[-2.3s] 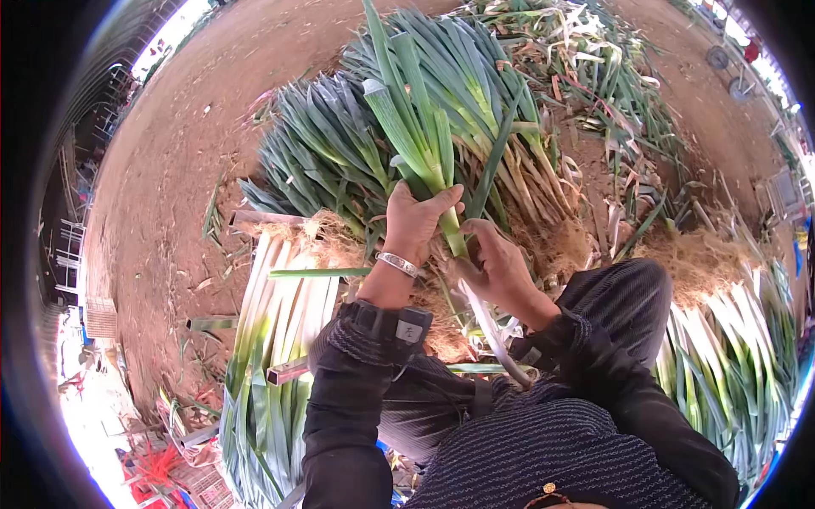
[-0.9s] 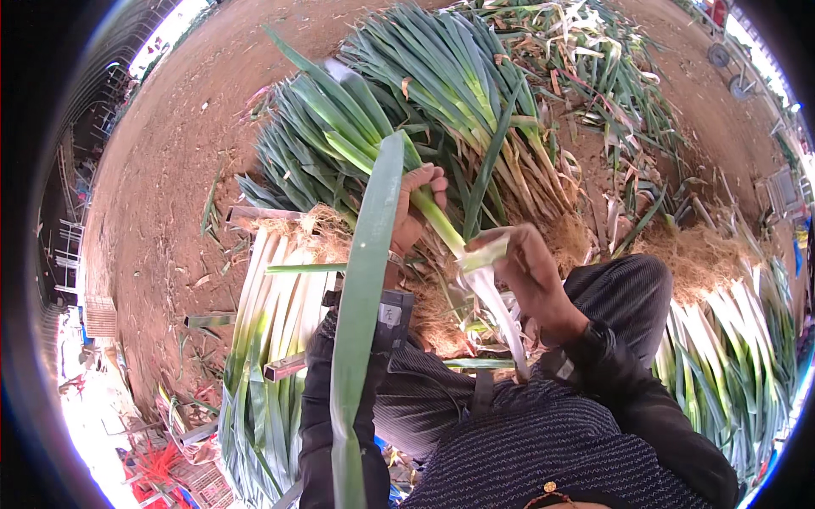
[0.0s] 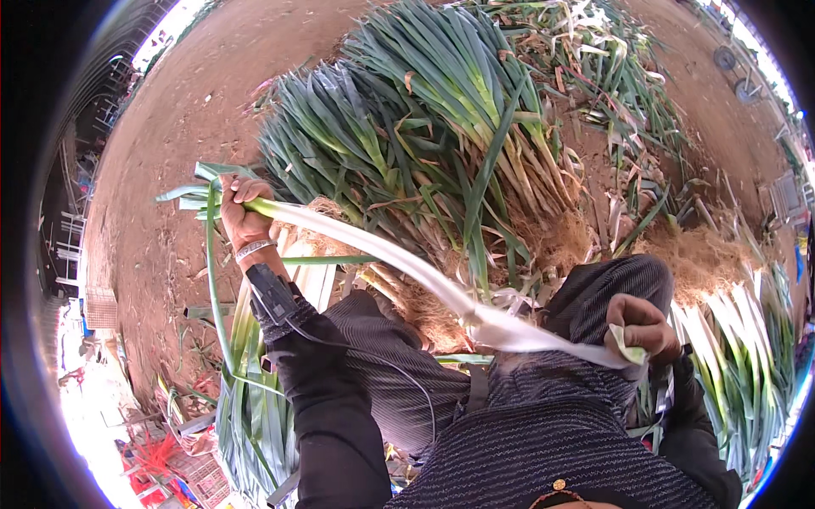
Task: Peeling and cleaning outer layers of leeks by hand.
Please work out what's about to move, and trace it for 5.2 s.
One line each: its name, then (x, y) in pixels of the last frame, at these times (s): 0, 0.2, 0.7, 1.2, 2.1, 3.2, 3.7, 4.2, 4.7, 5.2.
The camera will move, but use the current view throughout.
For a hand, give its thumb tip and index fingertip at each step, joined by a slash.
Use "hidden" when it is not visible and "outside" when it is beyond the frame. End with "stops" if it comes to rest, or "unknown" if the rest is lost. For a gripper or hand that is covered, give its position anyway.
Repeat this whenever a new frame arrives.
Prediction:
leek with long white stalk: (312, 220) (311, 213) (320, 213) (321, 216) (370, 237) (248, 319) (250, 321) hidden hidden hidden
thick leek with fanned leaves: hidden hidden hidden (514, 155) (415, 182) (458, 195) (472, 178) (419, 188) (392, 199) (336, 195)
thin white leek skin: (560, 344) (615, 364) hidden hidden hidden hidden hidden hidden hidden hidden
left hand: (223, 173)/(233, 180) (222, 175)/(231, 185) (236, 160)/(247, 169) (249, 171)/(264, 165) (337, 138)/(350, 138) (222, 359)/(237, 359) (190, 452)/(194, 443) (325, 232)/(331, 211) (387, 139)/(349, 133) (322, 137)/(275, 125)
right hand: (628, 338)/(620, 328) (632, 360)/(624, 353) (482, 335)/(456, 308) (518, 185)/(532, 172) (438, 242)/(433, 223) (466, 229)/(460, 216) (490, 218)/(489, 191) (457, 237)/(456, 208) (436, 247)/(441, 231) (480, 298)/(479, 286)

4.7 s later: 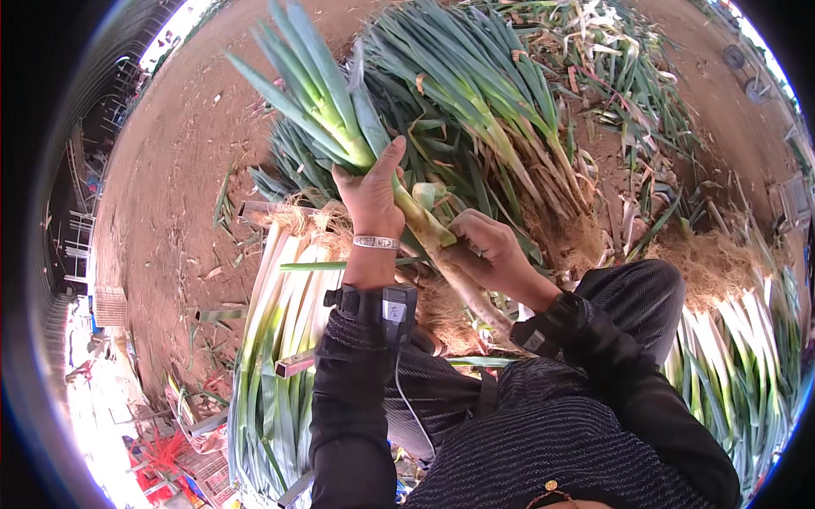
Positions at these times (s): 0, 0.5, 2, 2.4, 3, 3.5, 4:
thick leek with fanned leaves: (407, 206) (350, 200) (414, 229) (405, 227) (411, 223) (437, 209) (408, 217)
single green leek leaf: hidden hidden (481, 142) (454, 214) (498, 237) stops
left hand: (402, 144)/(362, 138) (334, 142)/(286, 130) (406, 161)/(405, 147) (398, 161)/(393, 149) (400, 161)/(398, 146) (401, 165)/(402, 129) (395, 162)/(378, 133)
right hand: (452, 254)/(457, 239) (496, 305)/(494, 293) (433, 232)/(431, 214) (478, 285)/(464, 258) (414, 250)/(422, 214) (443, 218)/(450, 213) (443, 248)/(448, 234)

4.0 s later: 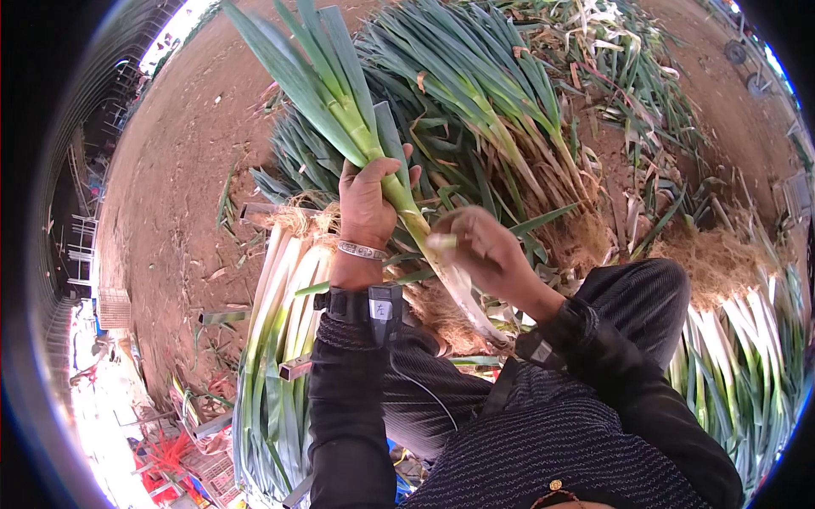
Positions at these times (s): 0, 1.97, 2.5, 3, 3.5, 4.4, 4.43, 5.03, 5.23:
thick leek with fanned leaves: (411, 219) (331, 205) (355, 209) (353, 226) (359, 215) (324, 227) (323, 227) (363, 235) (362, 235)
left hand: (397, 163)/(379, 134) (285, 142)/(272, 130) (296, 136)/(303, 105) (229, 167)/(266, 129) (261, 140)/(297, 113) (215, 176)/(247, 137) (210, 180)/(244, 141) (235, 175)/(299, 117) (238, 172)/(311, 124)
right hand: (446, 251)/(452, 236) (524, 335)/(523, 329) (417, 226)/(408, 236) (534, 309)/(529, 299) (401, 251)/(411, 233) (507, 299)/(510, 294) (519, 301)/(521, 293) (384, 253)/(388, 221) (383, 244)/(392, 226)

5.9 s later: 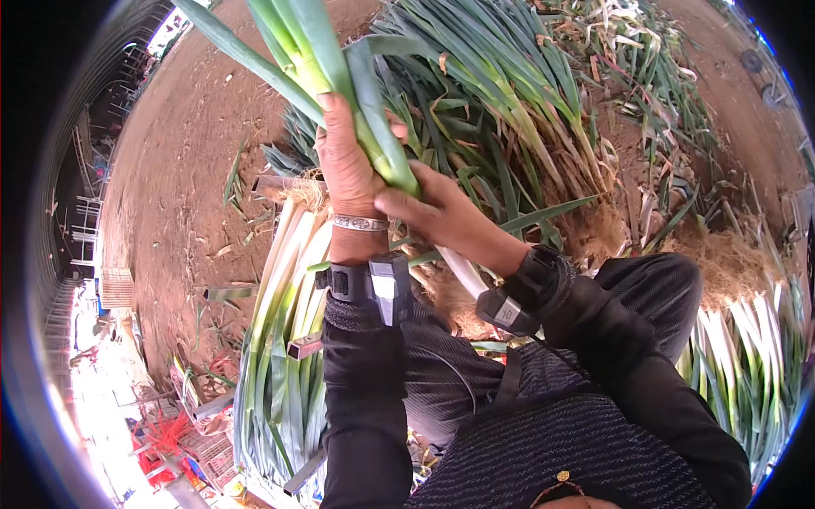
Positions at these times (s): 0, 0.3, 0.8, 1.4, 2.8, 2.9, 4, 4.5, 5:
thick leek with fanned leaves: (405, 188) (363, 197) (319, 215) (378, 201) (407, 188) (413, 181) (799, 352) hidden hidden
leek with curved stalk: hidden hidden hidden (539, 160) (480, 163) (484, 178) (485, 201) stops
left hand: (315, 98)/(365, 99) (226, 149)/(278, 119) (194, 193)/(225, 145) (314, 123)/(338, 101) (383, 113)/(381, 108) (380, 108)/(374, 101) (541, 186)/(539, 144) (451, 131)/(452, 124) (390, 148)/(394, 143)
right hand: (385, 201)/(388, 187) (455, 300)/(452, 283) (528, 267)/(519, 249) (543, 179)/(554, 160) (505, 184)/(494, 189) (506, 201)/(504, 192) (801, 325)/(797, 319) (549, 202)/(547, 195) (501, 176)/(507, 161)

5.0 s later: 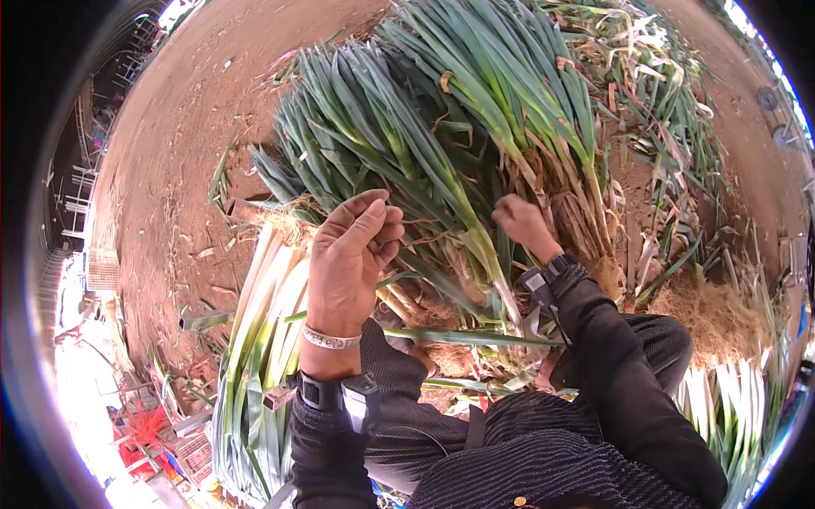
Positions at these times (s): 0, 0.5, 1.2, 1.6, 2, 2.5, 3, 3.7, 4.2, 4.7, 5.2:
leek with curved stalk: (479, 242) (498, 242) (504, 253) (490, 255) (486, 268) (494, 270) (502, 269) (390, 220) (310, 219) (286, 222) (316, 264)
long outer leek leaves with sheath: hidden hidden hidden (547, 155) (516, 177) (542, 204) (587, 236) (556, 279) (470, 273) (494, 279) (450, 348)
left hand: (374, 205)/(381, 196) (405, 185)/(409, 179) (484, 196)/(483, 178) (464, 183)/(451, 161) (484, 193)/(480, 177) (477, 193)/(495, 197) (480, 194)/(497, 200) (288, 140)/(319, 142) (189, 191)/(214, 184) (164, 210)/(184, 196) (209, 184)/(228, 179)
right hand: (501, 214)/(509, 196) (505, 254)/(496, 237) (491, 285)/(494, 232) (536, 236)/(511, 223) (500, 221)/(488, 194) (509, 251)/(501, 226) (550, 266)/(545, 251) (562, 321)/(542, 312) (559, 346)/(560, 331) (585, 303)/(591, 260) (470, 406)/(488, 386)

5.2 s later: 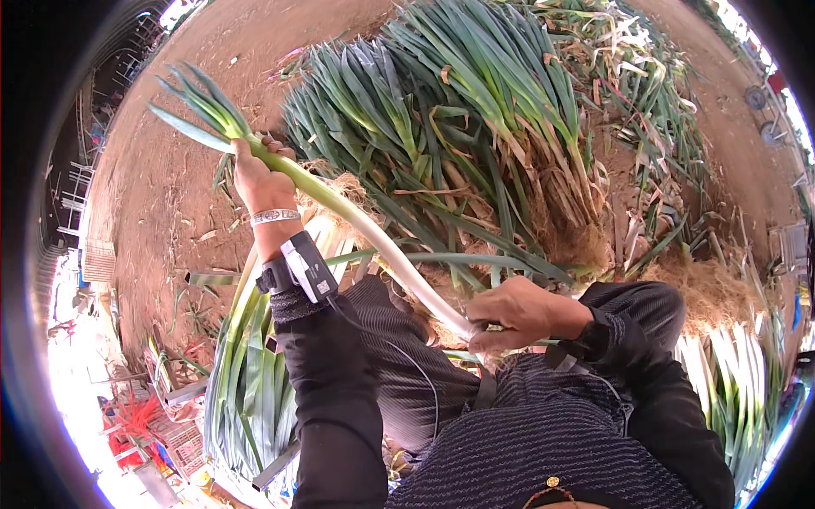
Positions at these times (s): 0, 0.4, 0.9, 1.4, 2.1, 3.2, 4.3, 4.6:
leek with curved stalk: (334, 201) (317, 210) (340, 188) (336, 188) (340, 182) (345, 190) stops
left hand: (236, 139)/(254, 136) (219, 151)/(238, 151) (225, 150)/(242, 149) (224, 158)/(239, 156) (235, 158)/(247, 160) (235, 153)/(255, 152) (244, 152)/(260, 152) (244, 149)/(260, 150)
right hand: (474, 339)/(490, 322) (524, 376)/(540, 366) (512, 259)/(485, 267) (508, 240)/(473, 253) (520, 248)/(510, 241) (512, 267)/(515, 258) (502, 292)/(504, 278) (499, 299)/(504, 288)

